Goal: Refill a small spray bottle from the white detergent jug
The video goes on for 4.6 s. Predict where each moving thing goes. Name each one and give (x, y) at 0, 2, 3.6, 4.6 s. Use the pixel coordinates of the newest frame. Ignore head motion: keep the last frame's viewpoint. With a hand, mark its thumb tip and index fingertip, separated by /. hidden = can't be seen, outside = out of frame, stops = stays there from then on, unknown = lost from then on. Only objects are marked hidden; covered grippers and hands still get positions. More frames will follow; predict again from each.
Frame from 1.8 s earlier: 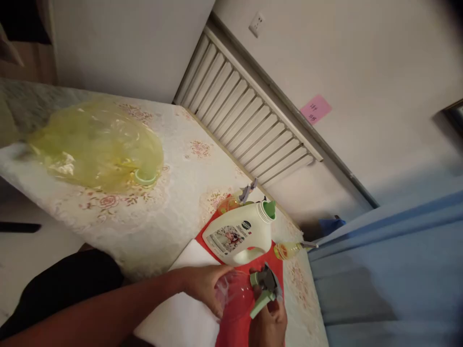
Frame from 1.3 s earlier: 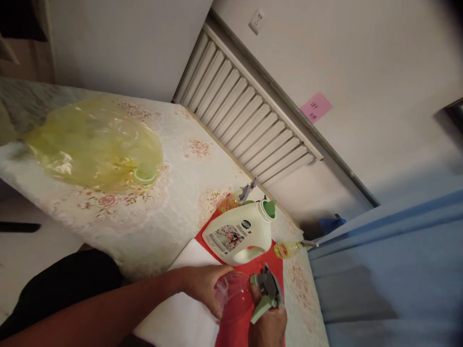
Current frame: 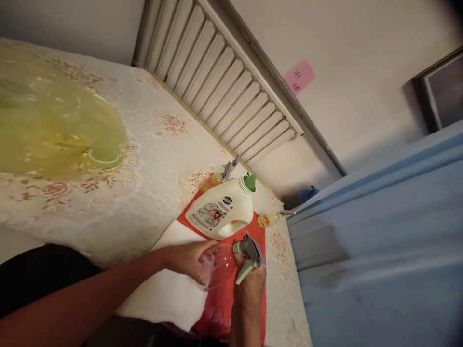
clear pink spray bottle: (217, 264) (218, 251) hidden (211, 219)
grey and green trigger spray head: (250, 253) (228, 268) stops
white detergent jug with green spout: (221, 209) (221, 209) (267, 209) (267, 269)
left hand: (204, 290)/(225, 252) (203, 273)/(221, 239) unknown
right hand: (234, 250)/(241, 238) (241, 260)/(244, 250) (284, 214)/(292, 220) (282, 261)/(281, 260)

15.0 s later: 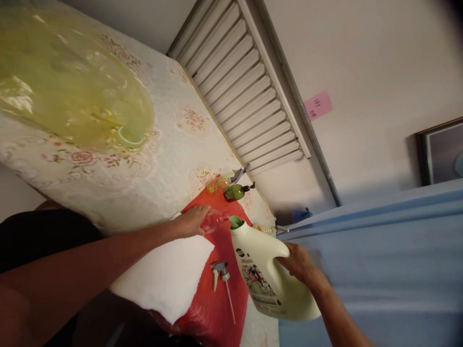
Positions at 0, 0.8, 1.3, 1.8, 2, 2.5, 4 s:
white detergent jug with green spout: (271, 274) (271, 273) (271, 274) (268, 274) (261, 274) (264, 241) (253, 217)
right hand: (279, 257)/(277, 260) (279, 257)/(276, 259) (278, 258)/(277, 260) (275, 258)/(276, 261) (271, 261)/(274, 263) (277, 244)/(276, 240) (223, 278)/(222, 275)

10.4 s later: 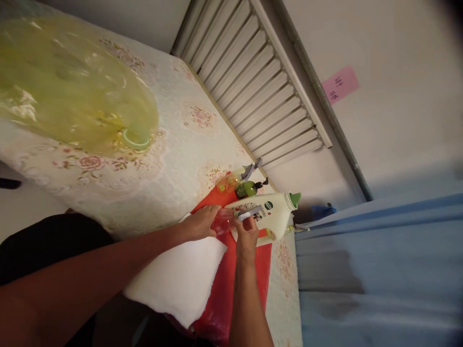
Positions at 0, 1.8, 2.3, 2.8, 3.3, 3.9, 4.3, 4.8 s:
clear pink spray bottle: (222, 222) (223, 218) (221, 219) (231, 223) (251, 293) outside outside outside
grey and green trigger spray head: (247, 214) (245, 213) (242, 209) (257, 215) (296, 283) (326, 338) outside (323, 343)
left hand: (213, 232)/(222, 214) (214, 230)/(225, 204) (204, 234)/(209, 224) (201, 237)/(204, 237) (234, 268)/(236, 269) outside/(265, 329) outside/(266, 326) outside/(270, 332)
right hand: (235, 217)/(238, 211) (215, 223)/(231, 213) (218, 218)/(230, 211) (231, 223)/(246, 214) (267, 314)/(273, 278) outside/(307, 321) outside/(306, 329) outside/(301, 325)

